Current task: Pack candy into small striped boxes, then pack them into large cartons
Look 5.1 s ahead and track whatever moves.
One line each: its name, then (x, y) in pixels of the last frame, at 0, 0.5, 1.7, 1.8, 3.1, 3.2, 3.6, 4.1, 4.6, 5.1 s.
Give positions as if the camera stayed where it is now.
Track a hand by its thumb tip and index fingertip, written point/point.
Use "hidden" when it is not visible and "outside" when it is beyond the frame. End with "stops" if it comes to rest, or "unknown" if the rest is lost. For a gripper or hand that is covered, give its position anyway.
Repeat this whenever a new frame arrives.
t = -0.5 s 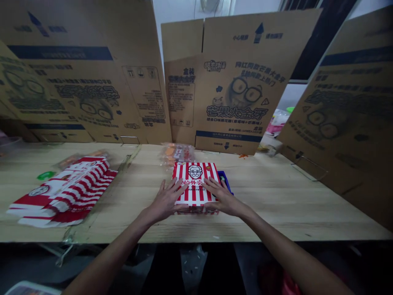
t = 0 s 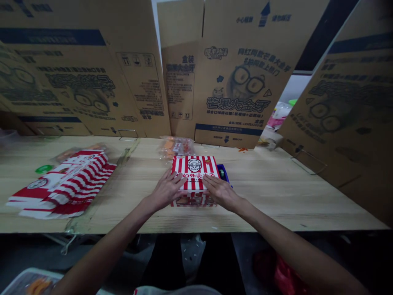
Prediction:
red and white striped candy box: (195, 179) (195, 178) (197, 177) (197, 176) (196, 177) (196, 176) (197, 177) (195, 178) (189, 178) (182, 177)
left hand: (186, 192)/(186, 180) (186, 190)/(186, 179) (206, 197)/(202, 187) (212, 194)/(206, 186) (204, 194)/(213, 186) (204, 194)/(212, 187) (191, 194)/(192, 185) (191, 194)/(192, 187) (185, 195)/(187, 189) (177, 193)/(180, 186)
right hand: (204, 190)/(200, 181) (211, 187)/(202, 184) (217, 199)/(221, 178) (218, 198)/(223, 178) (221, 195)/(220, 186) (221, 195)/(218, 188) (216, 194)/(212, 187) (209, 192)/(203, 192) (200, 195)/(197, 193) (227, 182)/(228, 186)

